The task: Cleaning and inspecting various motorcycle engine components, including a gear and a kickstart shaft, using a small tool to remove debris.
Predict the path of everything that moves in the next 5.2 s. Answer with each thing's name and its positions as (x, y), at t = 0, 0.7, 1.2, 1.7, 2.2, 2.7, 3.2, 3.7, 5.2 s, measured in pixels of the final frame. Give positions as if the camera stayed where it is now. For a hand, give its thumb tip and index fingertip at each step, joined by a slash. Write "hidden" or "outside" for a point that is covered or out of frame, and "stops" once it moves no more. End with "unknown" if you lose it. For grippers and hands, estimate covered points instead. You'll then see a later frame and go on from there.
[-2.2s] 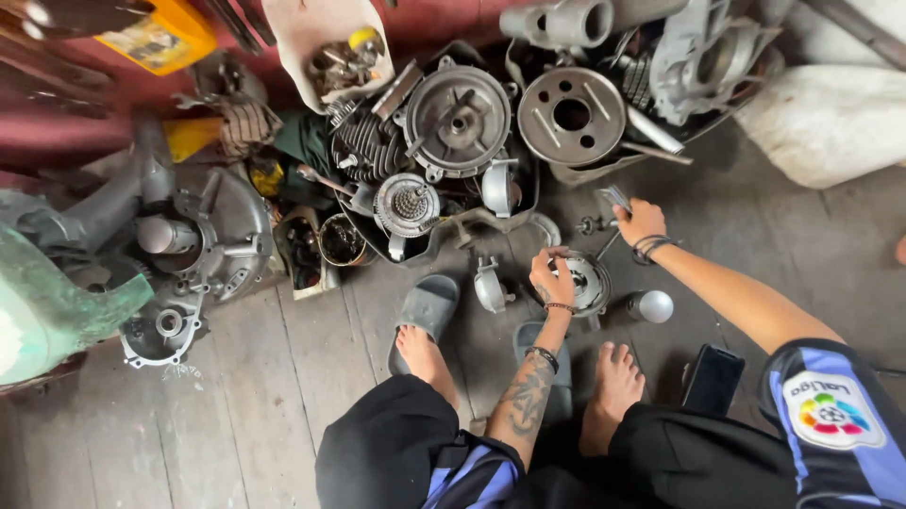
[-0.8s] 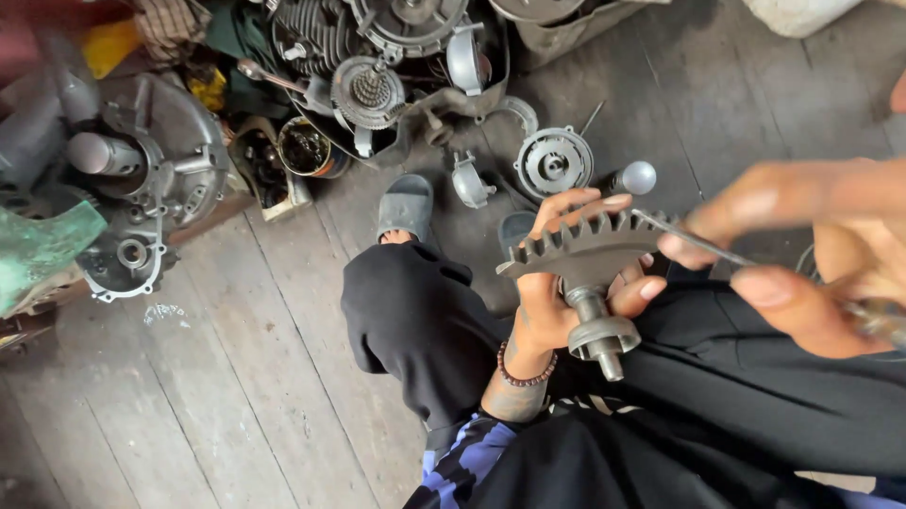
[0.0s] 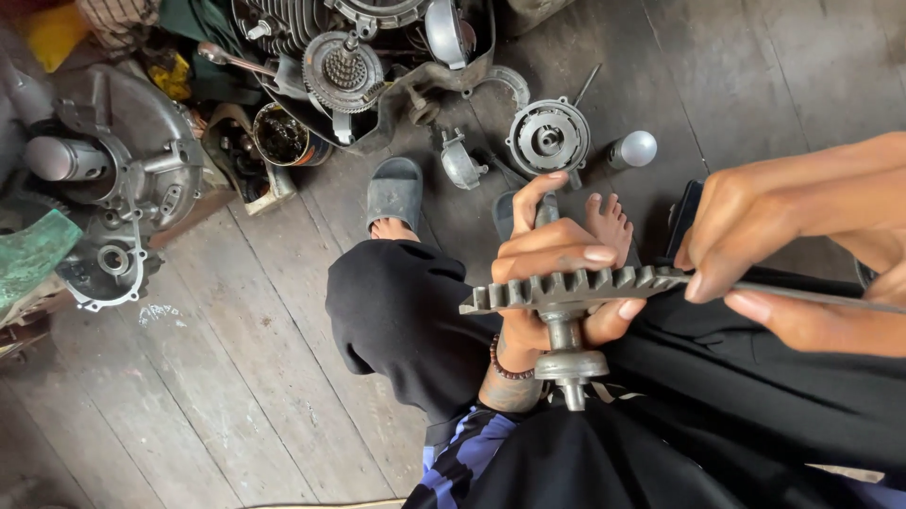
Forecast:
kickstart shaft with toothed sector gear: (563, 301) (566, 312) (557, 320) (566, 327) (575, 339) (589, 328) (578, 303) (581, 295) (573, 279)
screwdriver with blue and amber handle: (828, 298) (844, 258) (841, 258) (842, 261) (834, 232) (811, 274) (828, 266) (831, 298) (870, 231)
left hand: (636, 301)/(616, 260) (661, 316)/(604, 263) (649, 311)/(577, 271) (667, 323)/(596, 276) (636, 328)/(600, 290) (639, 293)/(633, 273) (637, 275)/(616, 246) (646, 289)/(628, 236) (666, 291)/(607, 239)
right hand: (749, 306)/(715, 304) (755, 292)/(713, 301) (775, 274)/(727, 296) (781, 278)/(723, 303) (765, 251)/(713, 265) (675, 317)/(686, 300) (674, 303)/(656, 298) (695, 291)/(674, 293) (750, 261)/(719, 263)

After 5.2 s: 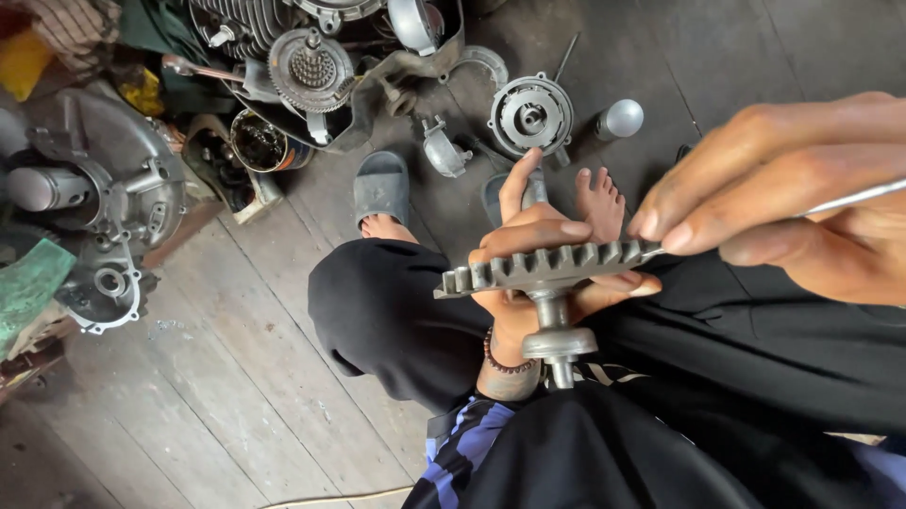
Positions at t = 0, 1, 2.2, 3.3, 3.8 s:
kickstart shaft with toothed sector gear: (548, 274) (551, 279) (570, 281) (587, 279) (593, 281)
screwdriver with blue and amber handle: (847, 201) (800, 174) (807, 167) (822, 191) (823, 187)
left hand: (644, 278)/(576, 231) (636, 298)/(596, 262) (652, 327)/(624, 266) (670, 326)/(628, 268) (675, 319)/(630, 270)
right hand: (724, 243)/(693, 246) (694, 240)/(678, 258) (710, 210)/(684, 228) (725, 231)/(698, 246) (714, 239)/(697, 245)

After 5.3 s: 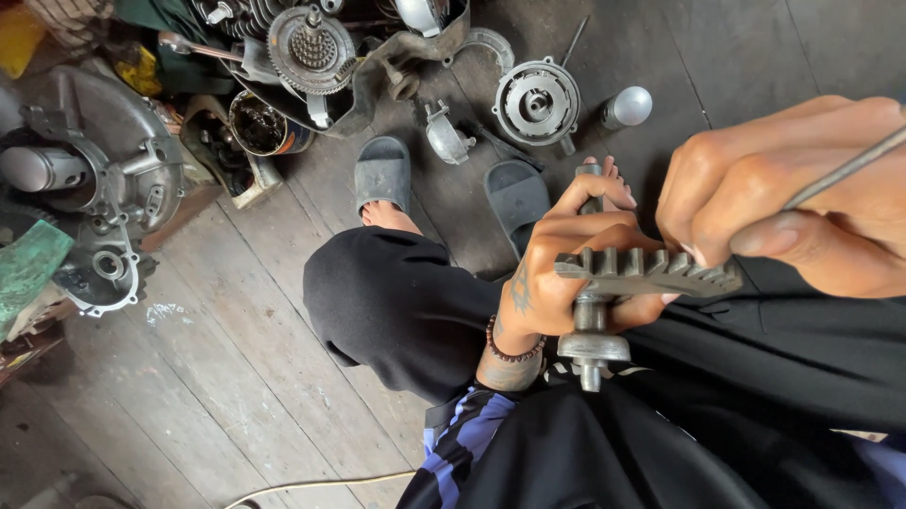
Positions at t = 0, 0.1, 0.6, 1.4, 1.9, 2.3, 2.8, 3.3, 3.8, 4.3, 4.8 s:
kickstart shaft with toothed sector gear: (620, 280) (617, 281) (611, 268) (638, 284) (634, 282) (639, 285) (634, 282) (639, 280) (627, 265) (630, 269) (634, 273)
screwdriver with blue and amber handle: (841, 173) (841, 176) (868, 143) (770, 107) (844, 136) (839, 128) (835, 123) (756, 108) (834, 162) (826, 192) (826, 194)
left hand: (670, 286)/(653, 269) (666, 292)/(649, 266) (657, 278)/(639, 257) (674, 298)/(659, 276) (666, 288)/(661, 266) (671, 291)/(664, 267) (672, 285)/(655, 273) (663, 282)/(652, 269) (645, 269)/(644, 230) (651, 269)/(648, 231) (654, 269)/(657, 231)
right hand: (734, 236)/(725, 268) (729, 239)/(716, 270) (779, 198)/(748, 258) (755, 204)/(762, 267) (737, 222)/(711, 248) (719, 219)/(710, 237) (719, 217)/(700, 245) (727, 202)/(729, 250) (733, 207)/(693, 234) (697, 244)/(687, 255) (696, 249)/(695, 264)

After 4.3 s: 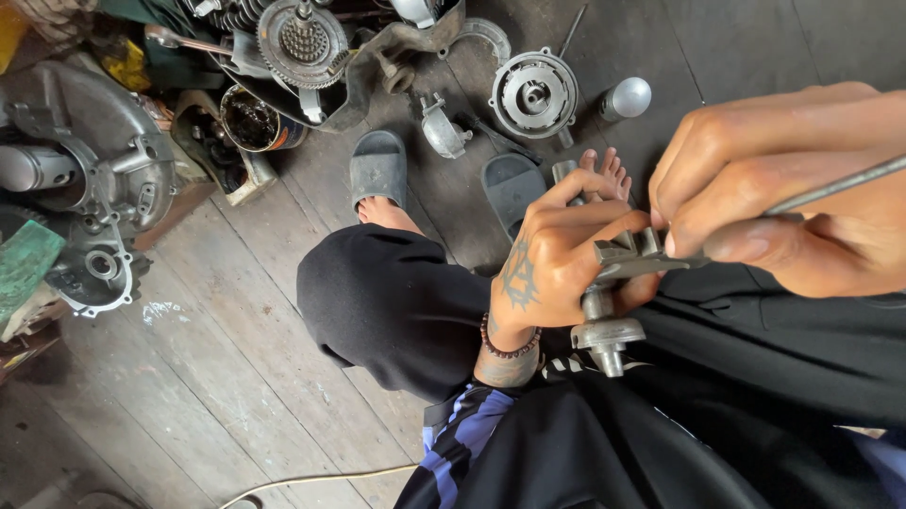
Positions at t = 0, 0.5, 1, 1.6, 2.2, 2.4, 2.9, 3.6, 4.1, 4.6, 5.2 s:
screwdriver with blue and amber handle: (835, 187) (836, 189) (833, 188) (840, 190) (840, 202) (842, 206) (847, 225) (855, 176) (836, 164) (811, 172) (826, 179)
left hand: (652, 266)/(649, 227) (655, 266)/(659, 227) (652, 267)/(658, 230) (656, 271)/(667, 233) (658, 272)/(662, 236) (657, 271)/(660, 238) (654, 277)/(659, 240) (663, 272)/(662, 246) (664, 271)/(663, 237) (659, 269)/(669, 234) (665, 270)/(653, 259)
right hand: (701, 241)/(689, 252) (699, 247)/(698, 261) (697, 252)/(696, 257) (703, 251)/(704, 265) (698, 256)/(699, 267) (696, 261)/(690, 267) (696, 275)/(681, 278) (724, 234)/(691, 252) (686, 239)/(683, 253) (686, 232)/(669, 212) (705, 237)/(694, 230)

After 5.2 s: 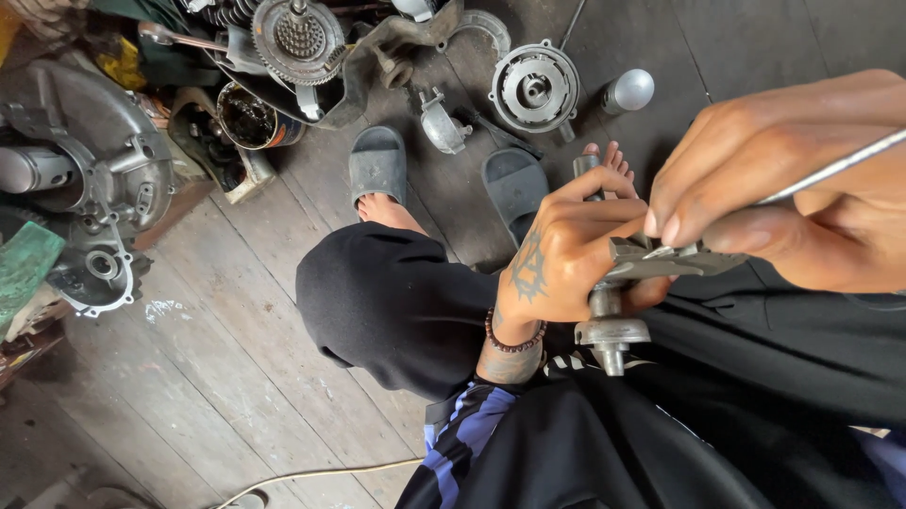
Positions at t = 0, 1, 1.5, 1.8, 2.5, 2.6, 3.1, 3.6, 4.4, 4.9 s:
kickstart shaft with toothed sector gear: (641, 263) (608, 237) (589, 238) (587, 242) (566, 248) (556, 246) (555, 251) (557, 260) (590, 276) (574, 277)
screwdriver with blue and amber handle: (828, 171) (833, 176) (856, 163) (863, 155) (865, 150) (867, 170) (845, 250) (825, 262) (838, 159) (860, 242)
left hand: (664, 265)/(652, 254) (666, 256)/(623, 218) (658, 270)/(611, 192) (655, 273)/(617, 199) (636, 281)/(608, 234) (622, 280)/(593, 226) (612, 297)/(597, 232) (609, 307)/(604, 235) (650, 320)/(631, 259) (637, 322)/(617, 258)
right hand: (704, 232)/(692, 225) (710, 199)/(681, 200) (754, 184)/(726, 212) (761, 178)/(733, 212) (765, 197)/(743, 241) (756, 214)/(722, 240) (728, 274)/(704, 262) (714, 300)/(699, 274) (725, 258)/(742, 291) (735, 295)/(710, 303)

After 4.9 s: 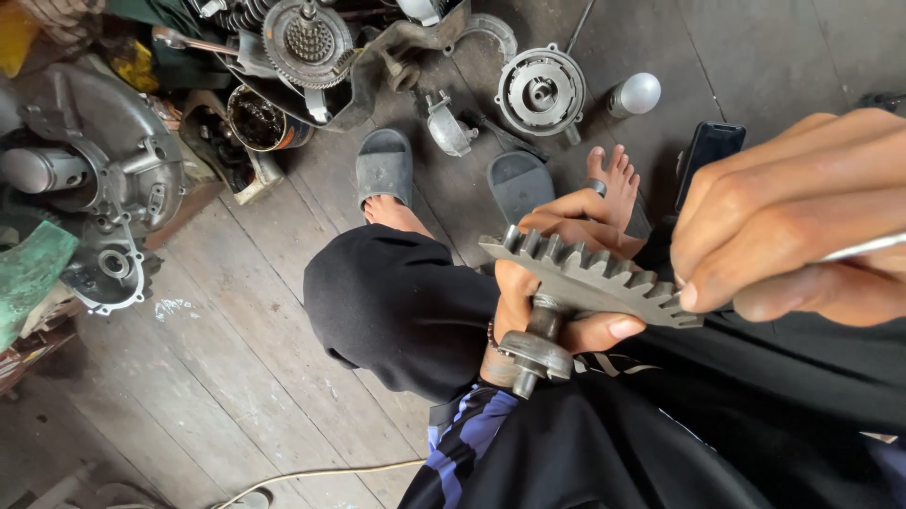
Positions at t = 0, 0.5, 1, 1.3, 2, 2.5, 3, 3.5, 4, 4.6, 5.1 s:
kickstart shaft with toothed sector gear: (575, 281) (546, 262) (550, 272) (551, 272) (550, 273) (544, 268) (548, 270) (550, 270) (546, 268) stops
screwdriver with blue and amber handle: (861, 249) (855, 210) (844, 214) (858, 230) (856, 238) (847, 228) (825, 209) (807, 195) (797, 185) (815, 188) (828, 200)
left hand: (637, 327)/(618, 262) (620, 287)/(586, 229) (618, 299)/(588, 248) (618, 299)/(599, 246) (619, 300)/(593, 255) (614, 291)/(587, 239) (616, 295)/(594, 240) (619, 297)/(606, 247) (615, 289)/(586, 256) (620, 289)/(591, 261) (611, 287)/(580, 249)
right hand: (735, 301)/(710, 309) (737, 273)/(722, 287) (715, 276)/(694, 275) (724, 282)/(699, 284) (713, 294)/(691, 291) (705, 292)/(687, 284) (662, 262)/(670, 262) (726, 243)/(705, 239) (704, 244)/(686, 234) (712, 251)/(691, 246) (694, 254)/(678, 251)

